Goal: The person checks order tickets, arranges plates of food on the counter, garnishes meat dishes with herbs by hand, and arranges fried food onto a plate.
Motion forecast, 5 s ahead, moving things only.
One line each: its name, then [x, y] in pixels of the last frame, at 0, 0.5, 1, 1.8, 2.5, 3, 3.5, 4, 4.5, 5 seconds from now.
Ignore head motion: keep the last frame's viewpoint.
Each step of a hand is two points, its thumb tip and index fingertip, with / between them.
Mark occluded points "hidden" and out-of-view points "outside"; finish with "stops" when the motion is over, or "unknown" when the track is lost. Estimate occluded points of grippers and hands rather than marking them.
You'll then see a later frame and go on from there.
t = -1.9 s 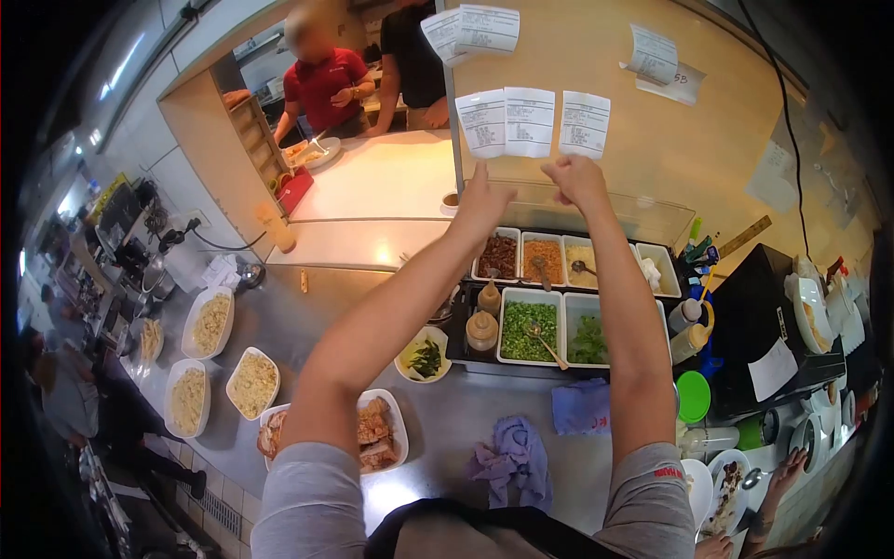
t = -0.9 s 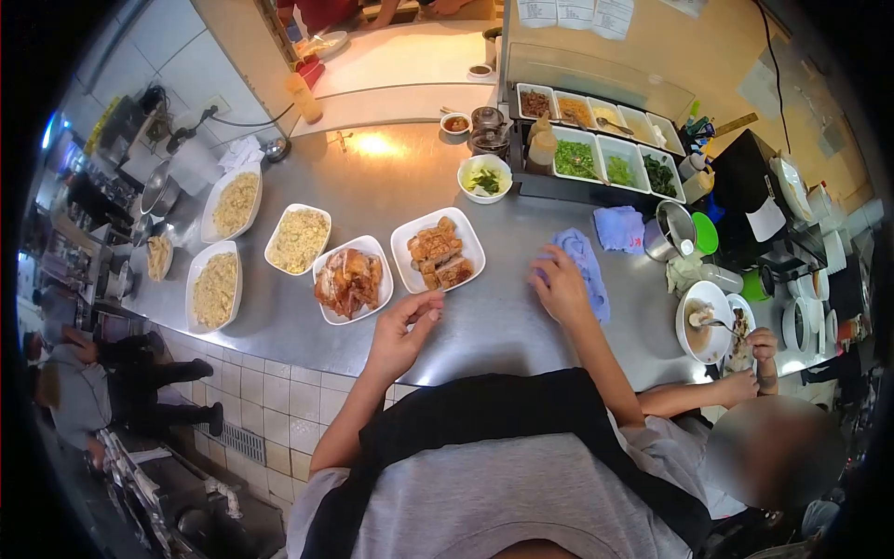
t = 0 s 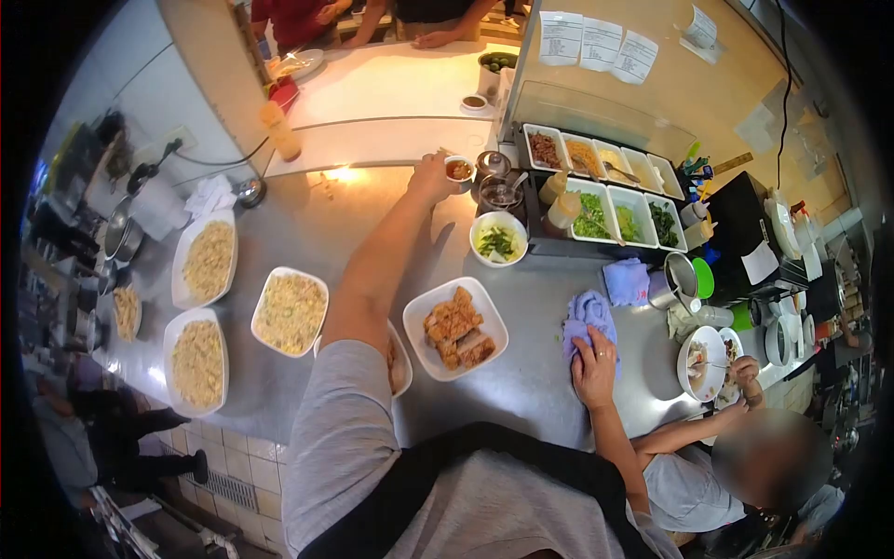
white plate of roast chicken: [397, 366] [397, 366] [397, 366] [397, 366] [397, 366] [397, 366] [397, 366] [365, 364] [437, 376] [546, 384]
small white dish of chili sauce: [458, 170] [467, 168] [466, 129] [473, 126] stops
crumpled lavender cloth: [588, 326] [590, 326] [590, 327] [591, 329] [589, 323] [585, 316] [579, 374] [596, 370] stops
wooden clothespin: [327, 182] [327, 182] [327, 182] [327, 182] [359, 198] [477, 231] [600, 276] stops
wooden clothespin: [453, 157] [453, 157] [453, 157] [464, 161] hidden hidden [569, 268] stops
left hand: [459, 191]/[441, 153] [466, 177]/[454, 153] [470, 138]/[459, 117] [458, 163]/[458, 160] [354, 199]/[352, 192] [576, 295]/[588, 271] [365, 440]/[343, 426] [351, 413]/[348, 393] [410, 440]/[404, 408] [517, 425]/[517, 394]
right hand: [580, 357]/[579, 341] [579, 356]/[578, 338] [579, 354]/[577, 336] [578, 354]/[576, 336] [579, 358]/[581, 338] [581, 343]/[589, 327] [583, 373]/[587, 353] [434, 347]/[431, 326] [481, 355]/[487, 340] [565, 227]/[585, 204]

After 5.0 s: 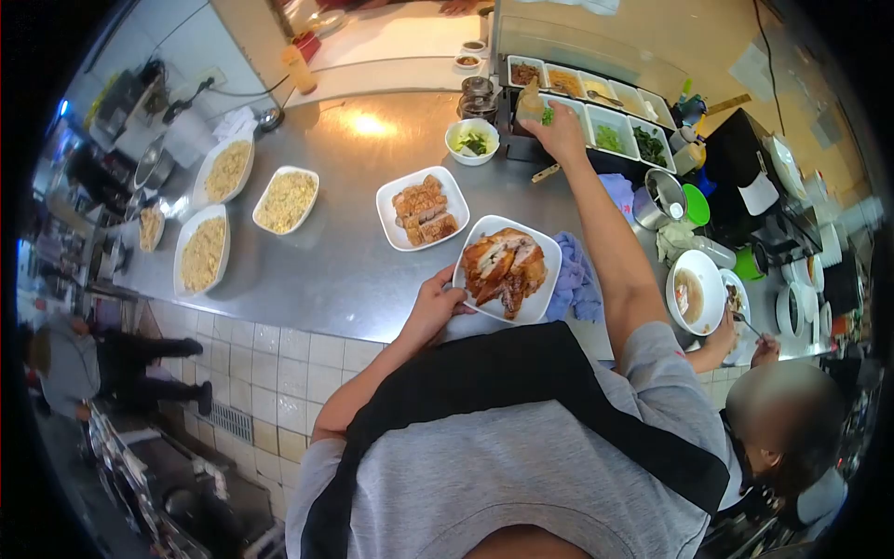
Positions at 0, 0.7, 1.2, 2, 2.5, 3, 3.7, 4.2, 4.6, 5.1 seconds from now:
wide squeeze bottle of brown sauce: [529, 108] [557, 187] [567, 222] [539, 102] [530, 108] stops
slim squeeze bottle of dark sauce: [525, 99] [525, 99] [525, 99] hidden hidden [533, 86] [562, 228] [557, 217] [552, 243] [585, 179]
left hand: [464, 294]/[470, 265] [457, 242]/[462, 229] [470, 224]/[469, 221] [483, 269]/[483, 253] [489, 274]/[488, 252] [447, 268]/[444, 254] [443, 266]/[449, 261] stops
right hand: [526, 120]/[548, 104] [579, 201]/[565, 176] [582, 232]/[573, 212] [523, 105]/[544, 84] [537, 99]/[535, 91] [530, 98]/[534, 79] [582, 245]/[562, 223] [578, 216]/[570, 207] [572, 239]/[564, 231] [591, 207]/[571, 175]

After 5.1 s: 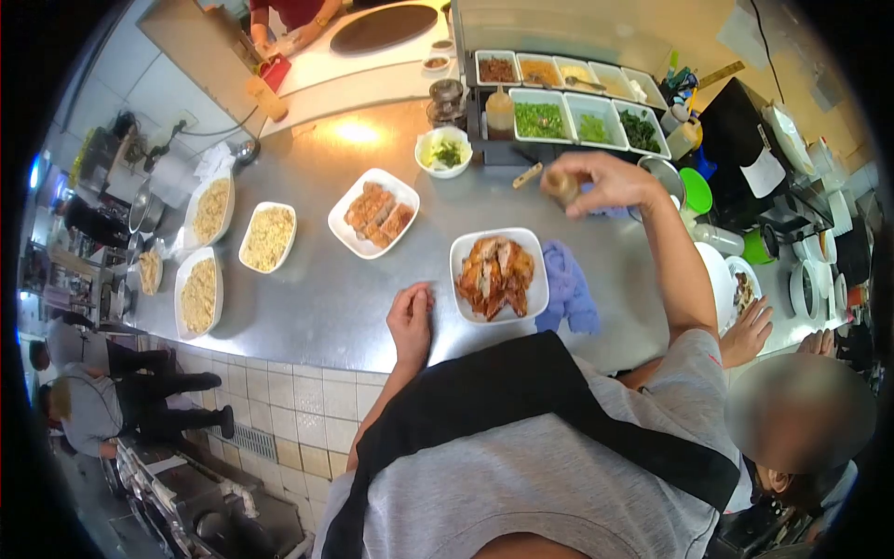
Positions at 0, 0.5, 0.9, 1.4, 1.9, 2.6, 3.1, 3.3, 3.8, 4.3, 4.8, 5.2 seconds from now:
slim squeeze bottle of dark sauce: [562, 186] [503, 74] [498, 89] stops
right hand: [570, 218]/[545, 184] [496, 90]/[508, 72] [590, 114]/[589, 109] [604, 118]/[604, 113] [587, 136]/[583, 133] [598, 102]/[597, 104] [605, 117]/[604, 116] [610, 121]/[609, 117] [591, 113]/[593, 115] [604, 104]/[604, 105] [610, 114]/[610, 115] [612, 110]/[615, 108]

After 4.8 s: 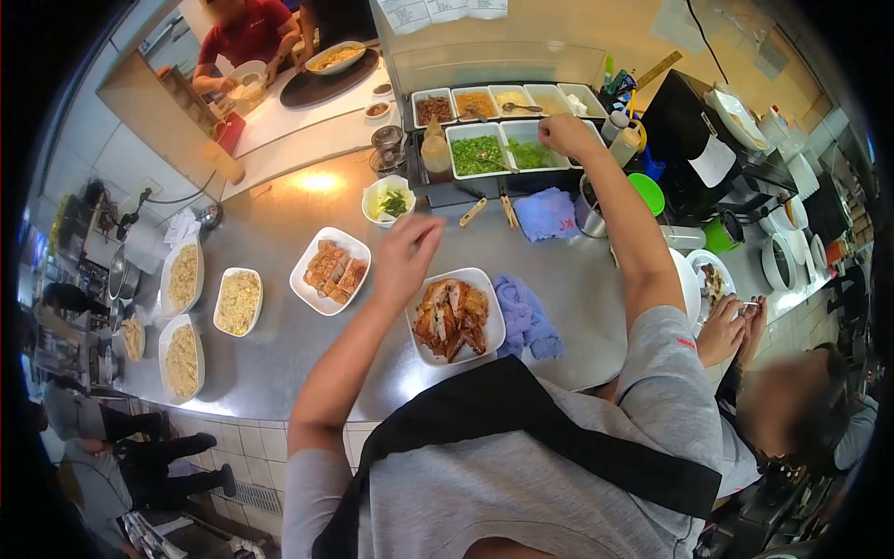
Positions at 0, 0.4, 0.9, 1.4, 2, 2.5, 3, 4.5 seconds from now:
sprig of cilantro: [538, 148] [532, 141] [536, 143] [462, 162] [405, 313] [436, 340] [452, 353] [444, 305]
left hand: [438, 231]/[440, 223] [528, 135]/[526, 131] [532, 129]/[532, 124] [443, 134]/[448, 130] [379, 290]/[383, 285] [398, 330]/[405, 322] [421, 329]/[427, 322] [419, 292]/[423, 282]
right hand: [545, 137]/[545, 137] [544, 133]/[546, 130] [546, 125]/[548, 124] [540, 130]/[540, 118] [420, 303]/[421, 298] [454, 330]/[455, 325] [466, 341]/[468, 335] [465, 316]/[461, 312]

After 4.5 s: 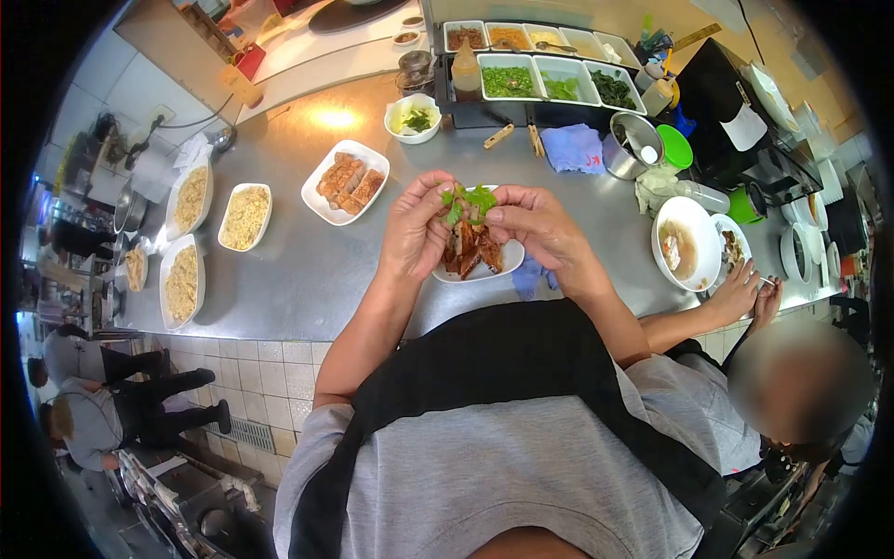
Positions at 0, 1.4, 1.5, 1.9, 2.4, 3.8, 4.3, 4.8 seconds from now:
crumpled lavender cloth: [534, 275] [534, 275] [534, 275] [534, 275] [534, 275] [534, 275] [534, 275] [530, 229]
sprig of cilantro: [468, 203] [466, 210] [454, 205] [473, 206] [469, 215] [469, 230] stops
left hand: [441, 187]/[446, 178] [451, 191]/[450, 187] [439, 197]/[437, 194] [460, 221]/[454, 220] [487, 248]/[486, 241] [425, 285]/[422, 277] [415, 282]/[412, 271] [278, 260]/[279, 252]
right hand: [490, 213]/[485, 212] [559, 262]/[561, 256] [556, 253]/[559, 243] [552, 257]/[557, 246] [552, 260]/[558, 252] [507, 244]/[512, 238] [559, 260]/[559, 246] [543, 253]/[553, 233]

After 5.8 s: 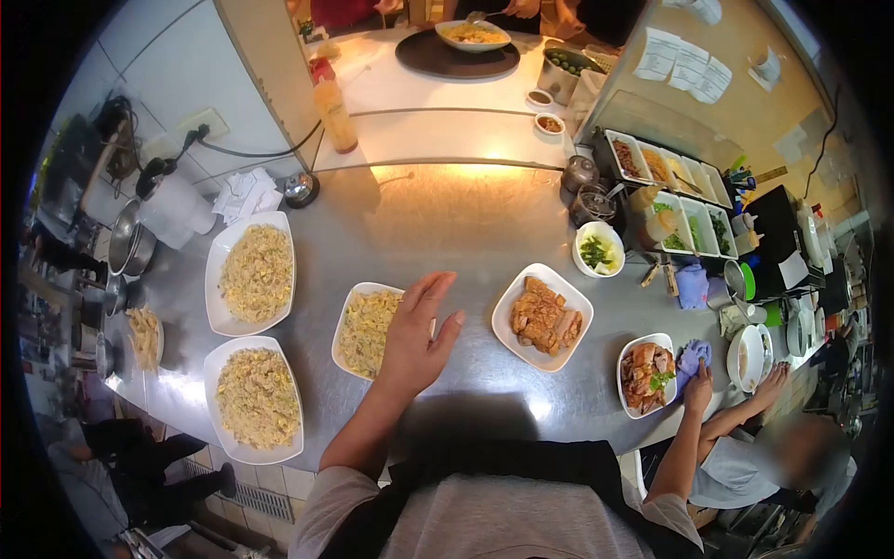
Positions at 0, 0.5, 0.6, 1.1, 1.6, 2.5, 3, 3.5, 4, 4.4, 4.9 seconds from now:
crumpled lavender cloth: [693, 363] [722, 319] [708, 280] [526, 160] [694, 284] [695, 319] stops
white paper tub: hidden hidden hidden hidden hidden hidden [296, 391] [293, 401] [268, 549] [438, 176] [360, 160]
left hand: [459, 316]/[450, 278] [433, 426]/[430, 408] [407, 437]/[400, 421] [399, 443]/[384, 430] [403, 449]/[390, 440] [372, 544]/[362, 537] [390, 543]/[386, 539] [383, 550]/[380, 546] [356, 547]/[355, 542] [358, 520]/[356, 515] [199, 456]/[199, 449]
right hand: [696, 373]/[701, 359] [730, 328]/[736, 317] [722, 286]/[729, 264] [519, 178]/[524, 171] [713, 294]/[717, 271] [365, 466]/[351, 453] [313, 370]/[308, 351] [313, 377]/[315, 361] [319, 497]/[305, 478] [474, 167]/[478, 167] [375, 282]/[368, 270]

